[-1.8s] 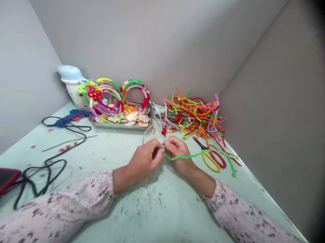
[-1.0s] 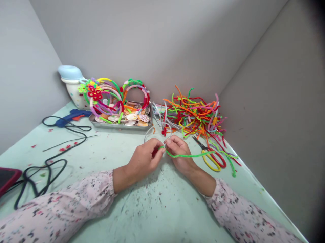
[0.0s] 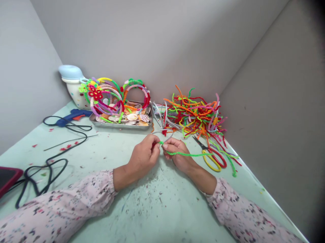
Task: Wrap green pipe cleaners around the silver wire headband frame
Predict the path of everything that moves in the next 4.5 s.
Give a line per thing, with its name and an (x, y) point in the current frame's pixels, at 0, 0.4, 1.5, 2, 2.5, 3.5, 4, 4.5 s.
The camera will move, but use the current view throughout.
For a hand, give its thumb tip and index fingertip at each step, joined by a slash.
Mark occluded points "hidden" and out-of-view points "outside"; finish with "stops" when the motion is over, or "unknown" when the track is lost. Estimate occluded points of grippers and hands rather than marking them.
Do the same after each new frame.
green pipe cleaner: (184, 155) (183, 154) (180, 166) (176, 165) (177, 165) (177, 159) (171, 162) (164, 152)
right hand: (163, 145)/(164, 148) (163, 145)/(164, 148) (160, 147)/(162, 149) (162, 146)/(160, 147) (162, 145)/(161, 147) (165, 143)/(163, 144) (161, 145)/(162, 146) (164, 145)/(166, 141)

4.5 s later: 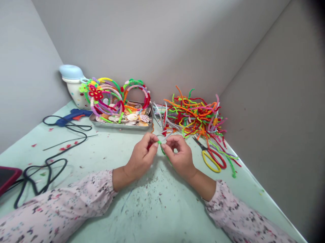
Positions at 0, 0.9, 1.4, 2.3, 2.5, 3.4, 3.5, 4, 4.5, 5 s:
green pipe cleaner: (164, 152) (170, 150) (162, 144) (164, 138) (165, 138) (161, 139) (160, 137) stops
silver wire headband frame: (162, 137) (161, 138) (160, 139) (157, 136) (156, 136) (155, 137) stops
left hand: (157, 144)/(158, 143) (158, 147)/(159, 147) (159, 147)/(159, 147) (163, 148)/(163, 153) (163, 148)/(163, 153) (163, 150)/(162, 151) stops
right hand: (164, 145)/(166, 141) (165, 146)/(161, 143) (166, 146)/(162, 143) (170, 136)/(169, 145) (169, 135)/(169, 145) (168, 137)/(169, 147) stops

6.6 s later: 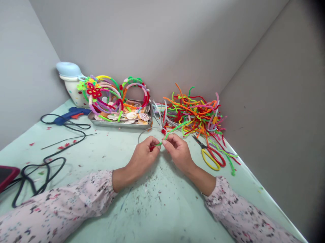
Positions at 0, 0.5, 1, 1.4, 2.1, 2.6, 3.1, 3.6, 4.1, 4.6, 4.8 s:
green pipe cleaner: (173, 131) (173, 131) (173, 131) (174, 131) (175, 134) (176, 135) (176, 135) (177, 135) stops
left hand: (159, 146)/(160, 146) (159, 144)/(159, 145) (158, 142)/(158, 143) (159, 139)/(155, 148) (159, 140)/(156, 146) (159, 140)/(156, 146) (158, 140)/(156, 145) (158, 140)/(156, 145) (160, 142)/(156, 145) stops
right hand: (164, 141)/(165, 144) (164, 142)/(164, 145) (163, 142)/(161, 143) (163, 144)/(162, 143) (163, 143)/(165, 151) (163, 143)/(164, 150) stops

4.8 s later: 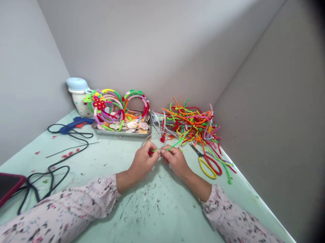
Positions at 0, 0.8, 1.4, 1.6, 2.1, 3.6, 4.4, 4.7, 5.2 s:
green pipe cleaner: (176, 144) (171, 142) (173, 145) (173, 144) (174, 145) (168, 141) stops

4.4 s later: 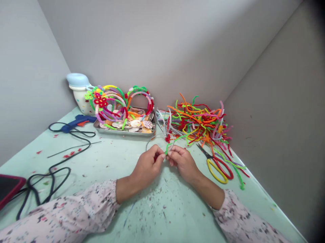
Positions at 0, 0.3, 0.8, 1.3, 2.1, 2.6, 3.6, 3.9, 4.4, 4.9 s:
green pipe cleaner: (173, 142) (173, 141) (174, 140) (175, 141) (174, 145) (172, 136) (180, 143) (179, 143) (178, 142) (176, 147)
right hand: (168, 152)/(169, 158) (169, 149)/(168, 155) (168, 150)/(169, 155) (173, 147)/(172, 149) (165, 157)/(162, 148) (167, 153)/(163, 150) (168, 151)/(168, 156) (167, 152)/(167, 156) (167, 152)/(166, 156) (166, 150)/(169, 163)

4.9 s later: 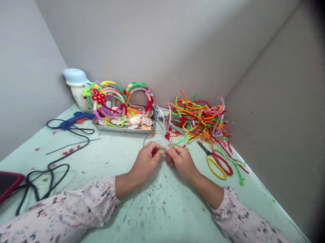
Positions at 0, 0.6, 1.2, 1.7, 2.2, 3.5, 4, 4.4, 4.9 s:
green pipe cleaner: (176, 144) (177, 144) (176, 144) (176, 144) (176, 143) (176, 143) (174, 139) (170, 137) (168, 142)
right hand: (166, 147)/(169, 159) (166, 150)/(167, 159) (165, 150)/(166, 159) (164, 151)/(166, 160) (166, 149)/(167, 154) (165, 148)/(165, 152) (169, 145)/(168, 151) (166, 148)/(165, 152) (166, 149)/(166, 153)

